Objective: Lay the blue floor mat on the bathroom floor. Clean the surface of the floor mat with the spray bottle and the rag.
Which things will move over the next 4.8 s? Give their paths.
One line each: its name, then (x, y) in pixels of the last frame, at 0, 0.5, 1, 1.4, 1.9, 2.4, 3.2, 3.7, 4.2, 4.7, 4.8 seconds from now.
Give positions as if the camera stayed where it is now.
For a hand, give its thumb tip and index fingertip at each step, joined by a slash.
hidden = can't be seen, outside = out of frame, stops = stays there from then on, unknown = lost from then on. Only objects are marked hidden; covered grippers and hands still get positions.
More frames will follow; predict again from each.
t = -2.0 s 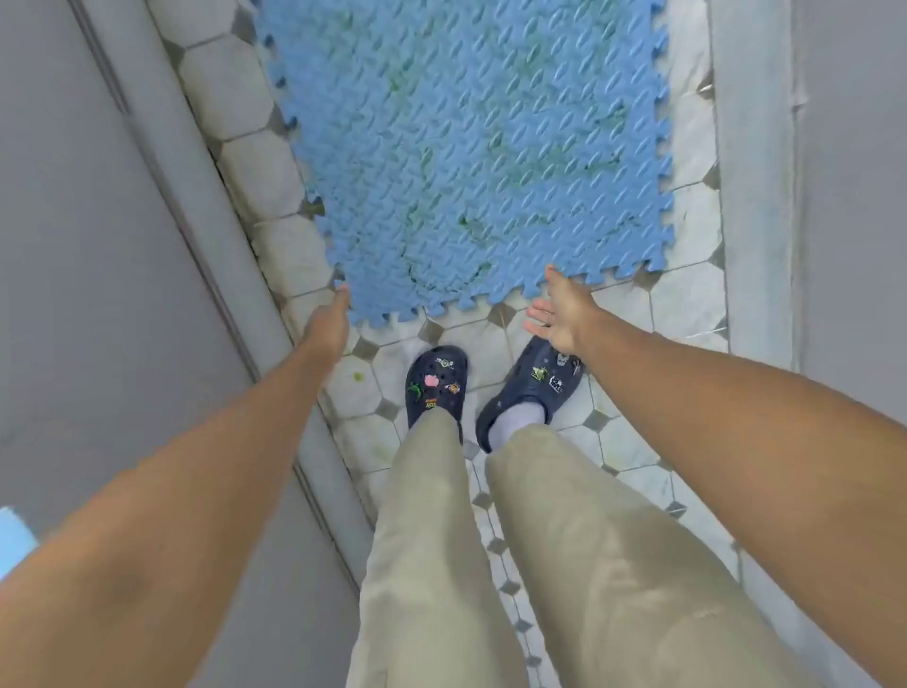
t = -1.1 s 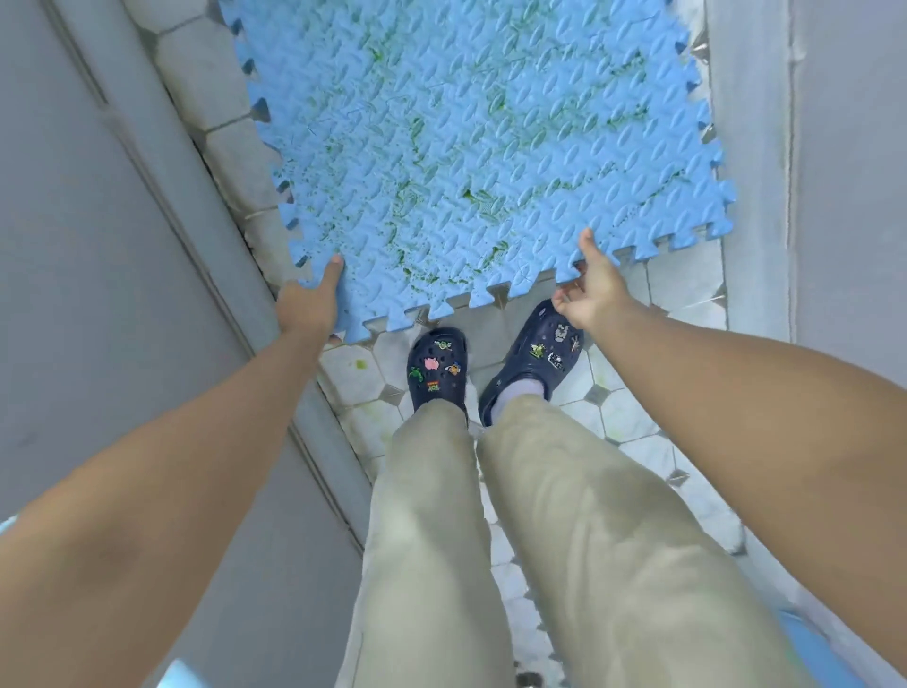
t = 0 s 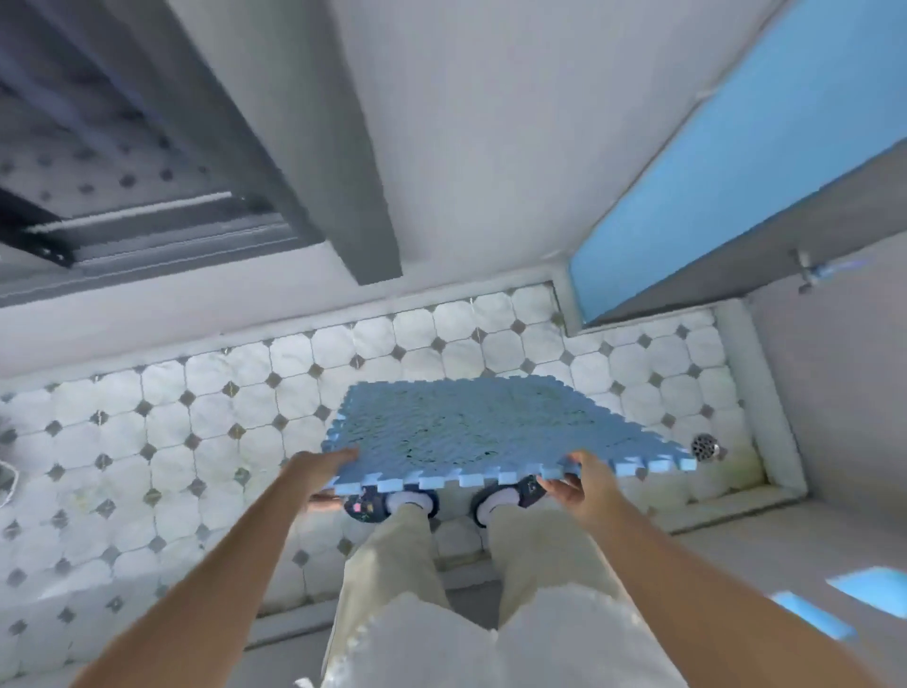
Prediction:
blue foam floor mat: (475, 420) (695, 446) (712, 443) (738, 417) (725, 407) (702, 412) (657, 415) stops
left hand: (361, 455)/(337, 471) (636, 366)/(611, 361) (701, 340)/(678, 331) (747, 331)/(727, 323) (751, 336)/(736, 329) (725, 353)/(687, 347) (871, 290)/(856, 267) outside outside outside outside
right hand: (562, 458)/(563, 465) (787, 534)/(786, 537) (797, 503)/(784, 529) (792, 473)/(775, 493) (773, 462)/(759, 464) (736, 467)/(721, 468) (870, 395)/(863, 392) outside outside outside outside

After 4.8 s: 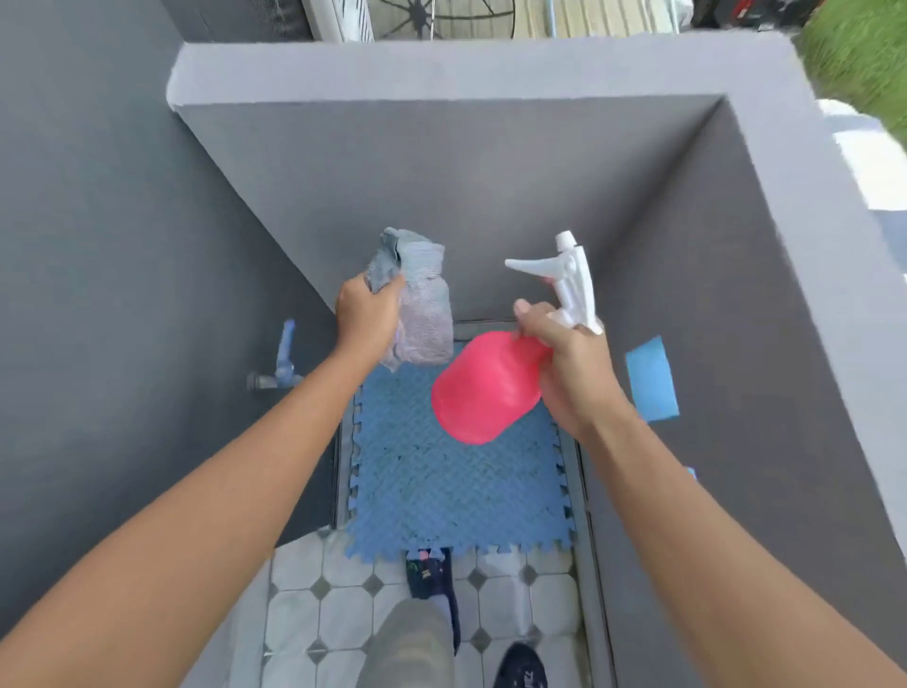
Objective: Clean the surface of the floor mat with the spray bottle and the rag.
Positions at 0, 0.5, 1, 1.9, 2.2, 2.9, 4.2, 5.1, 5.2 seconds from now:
gray-blue rag: (414, 295) (418, 436) (380, 467) (354, 490) (358, 491) (410, 524) (463, 510) (370, 518) (372, 514)
pink spray bottle: (500, 373) (518, 521) (481, 509) (499, 528) (503, 532) (511, 518) (522, 497) (503, 507) (499, 503)
left hand: (398, 276)/(396, 299) (429, 409)/(430, 418) (392, 469)/(387, 466) (365, 487)/(355, 494) (365, 492)/(356, 500) (418, 551)/(421, 534) (462, 538)/(468, 531) (375, 534)/(366, 528) (379, 529)/(369, 523)
right hand: (514, 312)/(518, 283) (485, 471)/(483, 466) (431, 488)/(436, 494) (424, 517)/(448, 525) (421, 530)/(446, 532) (431, 520)/(455, 522) (448, 502)/(464, 498) (430, 496)/(451, 500) (429, 493)/(448, 500)

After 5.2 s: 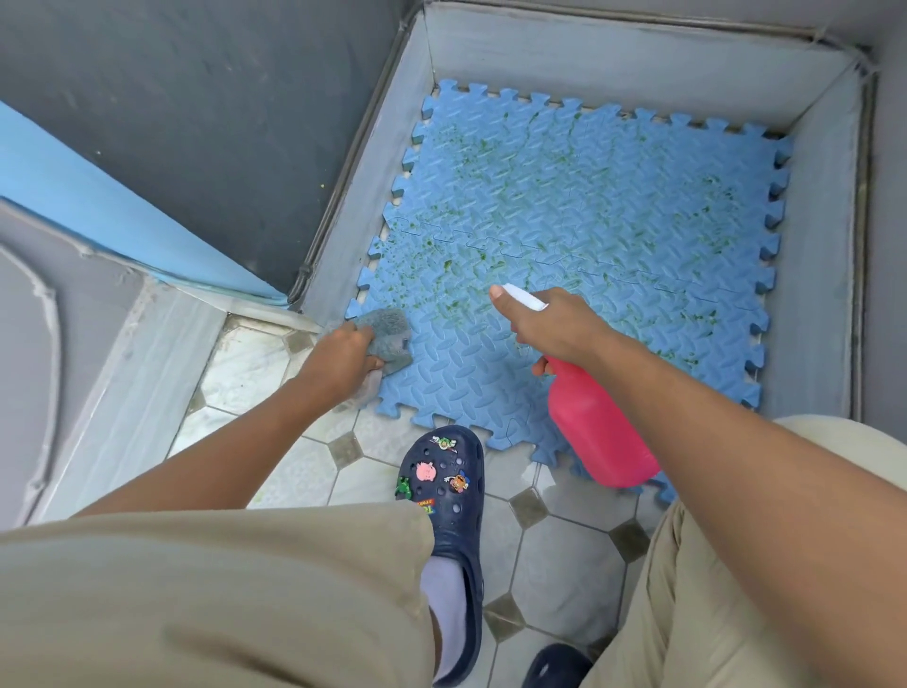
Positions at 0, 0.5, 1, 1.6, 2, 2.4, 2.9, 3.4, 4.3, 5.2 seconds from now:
gray-blue rag: (380, 349) (423, 350) (419, 357) (437, 344) (403, 261) (471, 334) (482, 321) (491, 254) (431, 307) (397, 257)
pink spray bottle: (595, 409) (587, 391) (584, 402) (616, 341) (661, 335) (643, 342) (749, 372) (801, 408) (698, 352) (592, 314)
left hand: (379, 361)/(366, 346) (436, 369)/(434, 345) (429, 379)/(427, 356) (457, 365)/(466, 344) (407, 242)/(400, 225) (492, 349)/(500, 328) (513, 347)/(518, 324) (514, 262)/(509, 243) (446, 316)/(441, 299) (410, 234)/(399, 240)
right hand: (488, 286)/(519, 333) (475, 269)/(511, 323) (458, 285)/(495, 335) (486, 223)/(518, 286) (551, 215)/(573, 277) (510, 241)/(540, 295) (597, 259)/(631, 314) (647, 269)/(671, 328) (583, 212)/(609, 277) (509, 176)/(523, 244)

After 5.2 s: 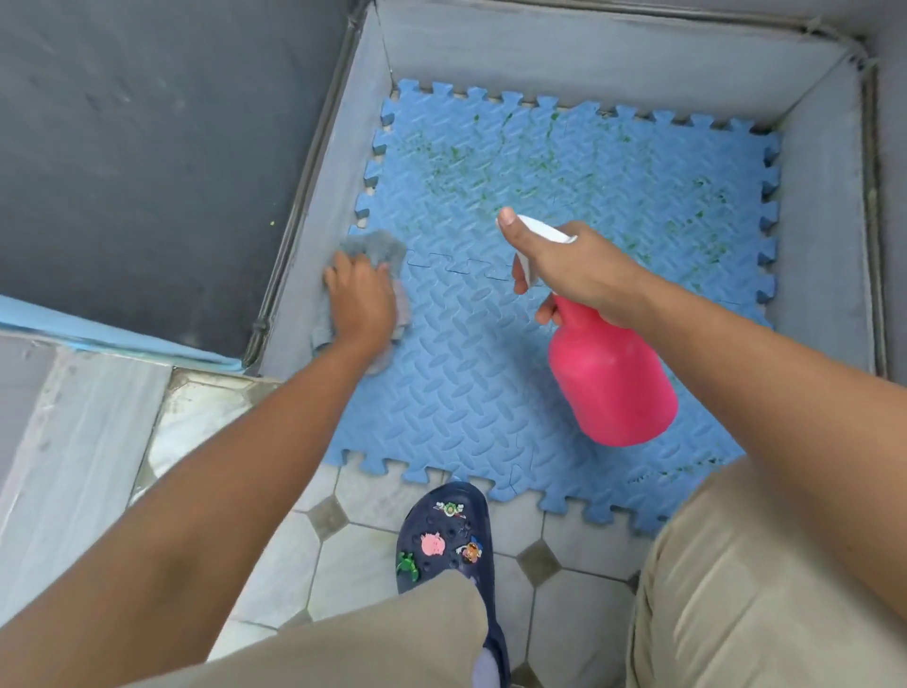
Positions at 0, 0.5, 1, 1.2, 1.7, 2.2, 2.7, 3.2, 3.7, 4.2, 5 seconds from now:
gray-blue rag: (368, 291) (589, 307) (515, 240) (516, 245) (514, 245) (662, 422) (627, 275) (644, 443) (596, 270) (444, 282) (618, 366)
pink spray bottle: (605, 362) (756, 368) (826, 435) (832, 472) (808, 498) (864, 512) (870, 493) (890, 467) (893, 470) (882, 472) (876, 464)
left hand: (381, 264)/(368, 270) (628, 333)/(628, 313) (544, 244)/(536, 222) (550, 255)/(543, 232) (551, 250)/(543, 227) (685, 473)/(696, 462) (665, 278)/(657, 256) (652, 482)/(676, 487) (641, 292)/(631, 274) (468, 313)/(464, 285) (652, 417)/(658, 388)
right hand: (499, 208)/(517, 281) (709, 190)/(683, 267) (780, 240)/(736, 308) (733, 283)/(710, 319) (750, 319)/(735, 344) (812, 303)/(774, 325) (852, 279)/(807, 299) (868, 250)/(812, 273) (888, 247)/(828, 274) (856, 249)/(802, 274) (870, 242)/(807, 265)

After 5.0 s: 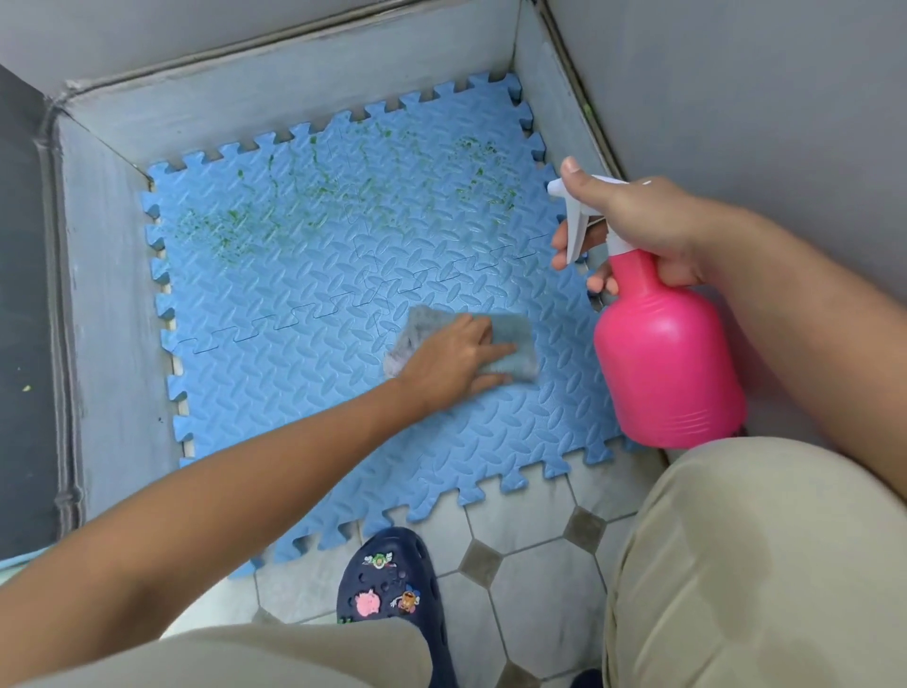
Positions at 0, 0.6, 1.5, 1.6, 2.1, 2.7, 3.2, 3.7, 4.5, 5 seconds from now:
gray-blue rag: (465, 346) (272, 297) (188, 319) (191, 318) (192, 316) (286, 214) (194, 188) (197, 210) (206, 239) (286, 187)
pink spray bottle: (662, 342) (635, 343) (360, 280) (358, 289) (328, 276) (392, 272) (401, 287) (422, 291) (500, 182) (577, 290)
left hand: (511, 378)/(510, 347) (304, 282)/(281, 266) (218, 300)/(196, 289) (218, 301)/(186, 296) (211, 305)/(184, 302) (308, 217)/(298, 203) (217, 165)/(199, 159) (219, 209)/(206, 185) (236, 236)/(220, 212) (314, 191)/(304, 168)
right hand: (557, 160)/(541, 195) (518, 171)/(509, 204) (209, 190)/(276, 243) (198, 207)/(267, 252) (185, 168)/(253, 224) (304, 135)/(335, 202) (326, 146)/(343, 202) (355, 157)/(370, 221) (337, 75)/(410, 159) (493, 130)/(486, 174)

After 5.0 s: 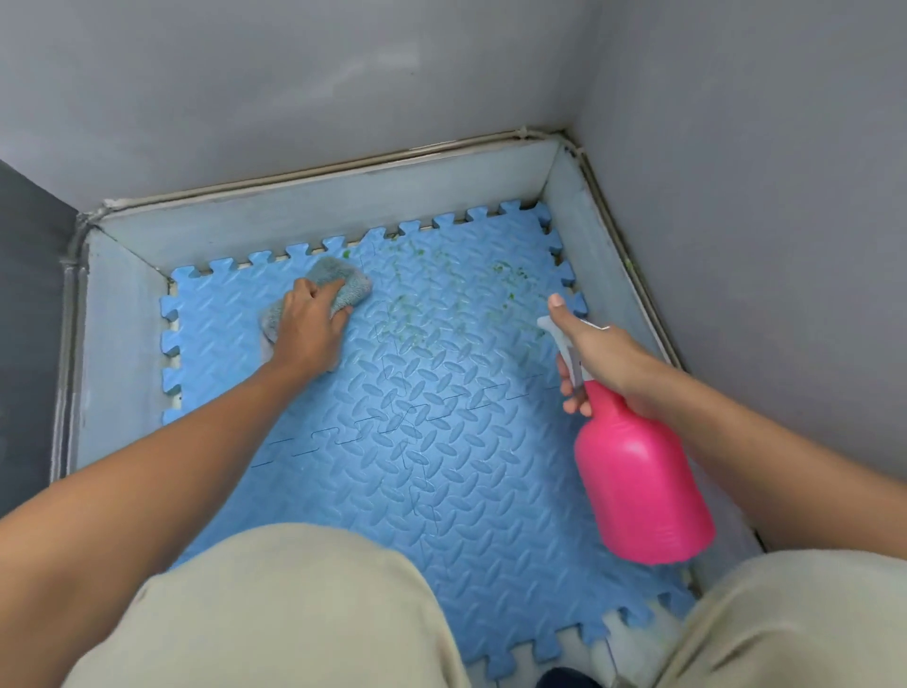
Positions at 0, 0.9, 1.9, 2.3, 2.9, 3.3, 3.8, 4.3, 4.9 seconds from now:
gray-blue rag: (317, 302) (502, 356) (375, 265) (197, 322) (454, 337) (251, 295) (420, 349) (204, 331) (199, 331)
pink spray bottle: (635, 462) (615, 427) (619, 421) (612, 425) (604, 412) (606, 426) (599, 425) (581, 462) (546, 440)
left hand: (346, 308)/(337, 283) (555, 387)/(558, 367) (393, 264)/(381, 240) (208, 309)/(180, 312) (467, 347)/(468, 324) (266, 297)/(250, 277) (449, 368)/(452, 333) (219, 340)/(200, 323) (217, 339)/(197, 318)
right hand: (551, 294)/(535, 324) (596, 255)/(565, 280) (585, 253)/(555, 292) (568, 257)/(540, 284) (557, 249)/(529, 282) (538, 272)/(518, 323) (528, 270)/(506, 308) (486, 297)/(473, 339) (467, 274)/(453, 310)

